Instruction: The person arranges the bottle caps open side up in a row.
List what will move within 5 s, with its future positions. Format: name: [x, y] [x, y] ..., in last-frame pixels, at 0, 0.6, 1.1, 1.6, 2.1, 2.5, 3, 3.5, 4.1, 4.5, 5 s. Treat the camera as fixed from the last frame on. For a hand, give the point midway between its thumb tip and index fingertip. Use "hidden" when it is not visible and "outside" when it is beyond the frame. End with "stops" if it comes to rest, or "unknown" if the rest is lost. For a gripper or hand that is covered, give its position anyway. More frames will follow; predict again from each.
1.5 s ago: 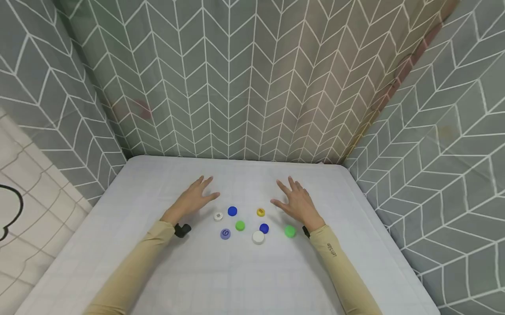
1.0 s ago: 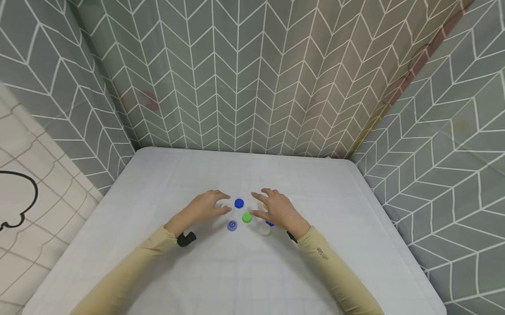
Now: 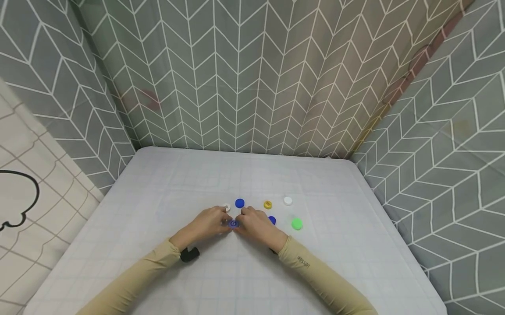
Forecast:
light blue patterned bottle cap: [234, 224] [235, 224] [235, 219] [235, 217] [235, 220] [235, 222] [235, 221] [233, 222] [231, 229] [228, 240] [225, 245]
left hand: [229, 229] [231, 230] [232, 224] [232, 221] [230, 223] [230, 225] [231, 224] [232, 226] [227, 233] [223, 244] [222, 249]
right hand: [233, 228] [235, 229] [235, 223] [234, 221] [234, 221] [234, 223] [234, 226] [233, 226] [231, 231] [229, 243] [228, 248]

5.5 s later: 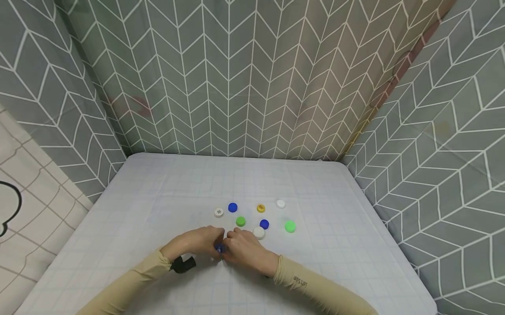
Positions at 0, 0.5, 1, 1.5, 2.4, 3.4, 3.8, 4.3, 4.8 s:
left hand: [219, 255] [223, 251] [230, 238] [234, 227] [235, 226] [238, 226] [237, 223] [237, 221] [234, 220]
right hand: [221, 255] [224, 249] [233, 236] [241, 225] [245, 226] [243, 225] [242, 222] [238, 219] [236, 220]

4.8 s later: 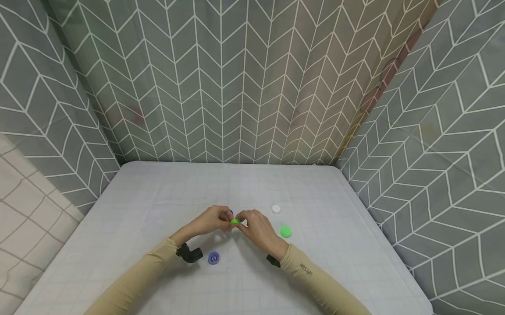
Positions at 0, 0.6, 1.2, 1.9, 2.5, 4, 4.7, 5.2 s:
green bottle cap: [235, 221] [237, 222] [235, 220] [232, 228] [232, 250] [234, 254] [230, 259] [230, 259]
left hand: [230, 227] [231, 225] [231, 223] [228, 233] [227, 255] [232, 259] [246, 243] [250, 242]
right hand: [232, 226] [233, 226] [233, 220] [230, 233] [232, 255] [232, 259] [253, 241] [265, 245]

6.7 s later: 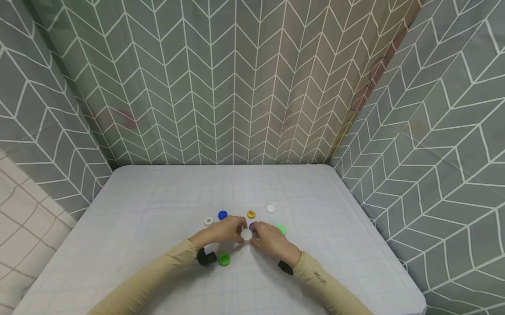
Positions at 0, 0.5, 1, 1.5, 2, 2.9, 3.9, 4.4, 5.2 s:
large white bottle cap: [246, 234] [243, 230] [242, 222] [242, 219] [242, 222] [241, 222] [242, 244] [241, 255] [242, 256]
left hand: [243, 240] [240, 235] [239, 226] [238, 222] [237, 225] [238, 226] [238, 251] [238, 262] [241, 263]
right hand: [249, 239] [244, 234] [243, 224] [242, 222] [241, 226] [240, 226] [244, 250] [241, 261] [241, 263]

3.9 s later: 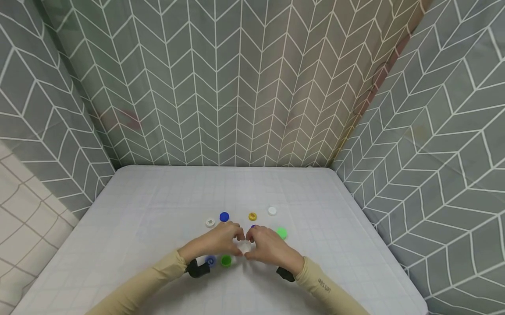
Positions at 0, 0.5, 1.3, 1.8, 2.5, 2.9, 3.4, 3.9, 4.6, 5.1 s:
large white bottle cap: [244, 246] [243, 256] [244, 258] stops
left hand: [240, 252] [239, 263] [242, 264] [245, 251] [248, 235] [249, 233] [250, 234] [250, 234] [250, 233] [251, 229]
right hand: [245, 251] [243, 262] [243, 264] [247, 248] [258, 229] [260, 228] [258, 232] [255, 234] [253, 232] [253, 227]

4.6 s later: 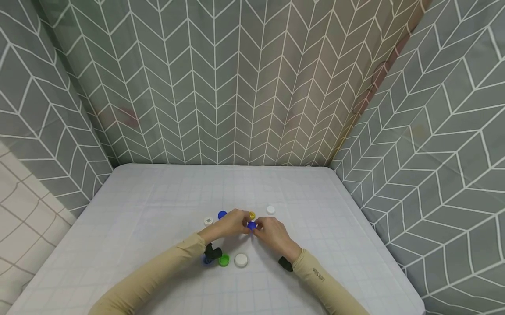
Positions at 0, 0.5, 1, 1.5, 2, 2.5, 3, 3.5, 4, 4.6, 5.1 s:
dark blue bottle cap: [252, 226] [252, 223] [255, 219] [256, 220] [254, 221] [254, 224] [256, 229] [258, 244] [258, 255] stops
left hand: [249, 232] [249, 227] [252, 225] [254, 225] [252, 224] [252, 228] [254, 233] [255, 249] [255, 261] stops
right hand: [252, 231] [252, 226] [254, 222] [254, 225] [254, 225] [253, 227] [255, 233] [258, 248] [259, 260] stops

